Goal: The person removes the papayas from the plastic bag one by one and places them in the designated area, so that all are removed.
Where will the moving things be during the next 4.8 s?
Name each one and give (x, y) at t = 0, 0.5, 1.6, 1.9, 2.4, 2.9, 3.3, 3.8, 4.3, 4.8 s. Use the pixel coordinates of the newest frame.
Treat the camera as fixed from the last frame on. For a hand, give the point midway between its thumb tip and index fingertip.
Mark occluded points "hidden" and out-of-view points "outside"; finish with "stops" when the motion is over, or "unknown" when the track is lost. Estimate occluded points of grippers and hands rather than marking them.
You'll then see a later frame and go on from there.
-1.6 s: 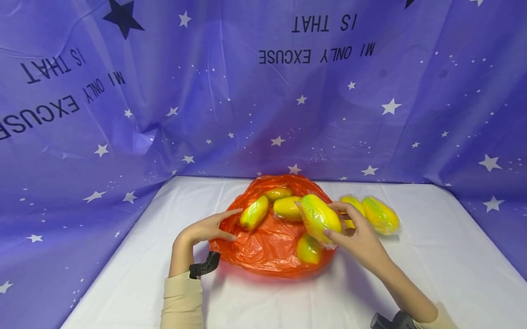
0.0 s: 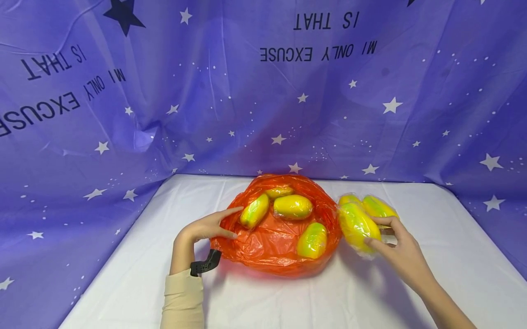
plastic-wrapped yellow papaya: (359, 228) (362, 232) (366, 246) (366, 250) (363, 257) (362, 256) (361, 254) stops
right hand: (369, 230) (373, 233) (376, 244) (376, 249) (370, 257) (367, 257) (365, 256) (361, 253) stops

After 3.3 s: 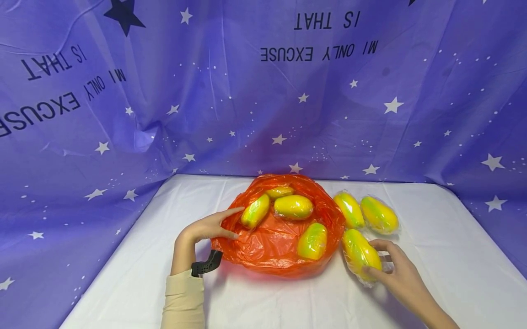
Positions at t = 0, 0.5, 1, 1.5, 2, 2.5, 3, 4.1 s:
right hand: (365, 256) (362, 254) (362, 254) (361, 255) (362, 248) (357, 240) (339, 234) (313, 233)

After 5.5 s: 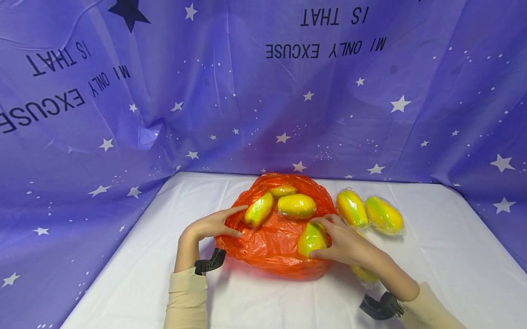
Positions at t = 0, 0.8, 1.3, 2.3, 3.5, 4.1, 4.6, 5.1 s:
plastic-wrapped yellow papaya: (313, 239) (311, 237) (310, 231) (315, 226) (341, 216) (351, 217) (367, 221) (380, 225)
right hand: (309, 239) (306, 237) (309, 225) (317, 219) (347, 211) (359, 212) (376, 215) (391, 217)

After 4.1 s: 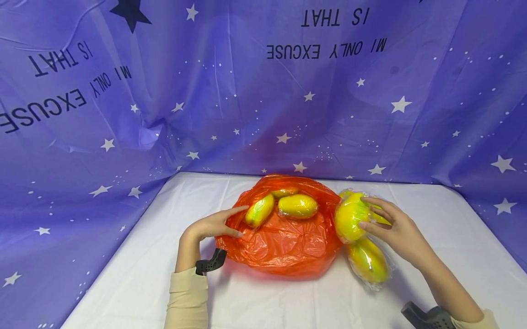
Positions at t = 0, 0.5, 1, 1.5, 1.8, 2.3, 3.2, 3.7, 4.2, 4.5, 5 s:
plastic-wrapped yellow papaya: (352, 218) (368, 222) (381, 226) (392, 229) (394, 234) (399, 240) (400, 249) (397, 251) (395, 251) stops
right hand: (360, 213) (376, 216) (392, 218) (402, 221) (403, 225) (405, 230) (401, 243) (395, 244) (393, 245) (392, 244) (393, 240)

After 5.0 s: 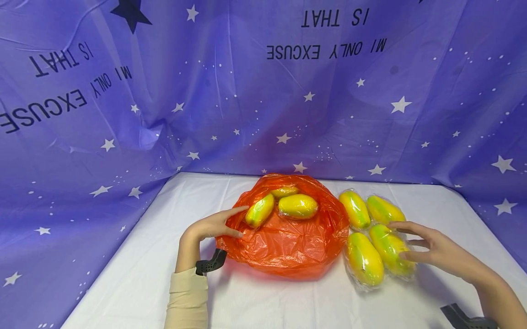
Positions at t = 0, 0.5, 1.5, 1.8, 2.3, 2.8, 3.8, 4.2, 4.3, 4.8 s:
right hand: (393, 240) (396, 226) (356, 212) (346, 209) (328, 206) (315, 206) (302, 204) (300, 210) stops

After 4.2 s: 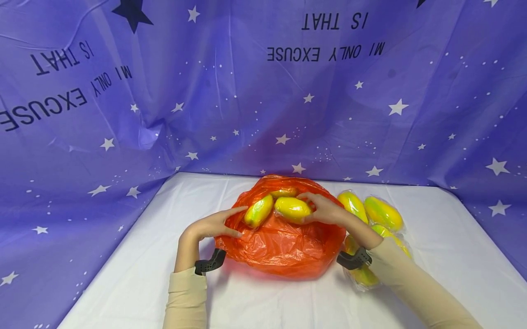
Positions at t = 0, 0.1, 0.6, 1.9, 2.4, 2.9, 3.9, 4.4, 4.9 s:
plastic-wrapped yellow papaya: (293, 210) (293, 210) (292, 212) (301, 213) (307, 217) (314, 220) (340, 222) (353, 213) (361, 206)
right hand: (298, 210) (298, 211) (298, 211) (309, 211) (316, 215) (324, 218) (353, 222) (367, 215) (375, 209)

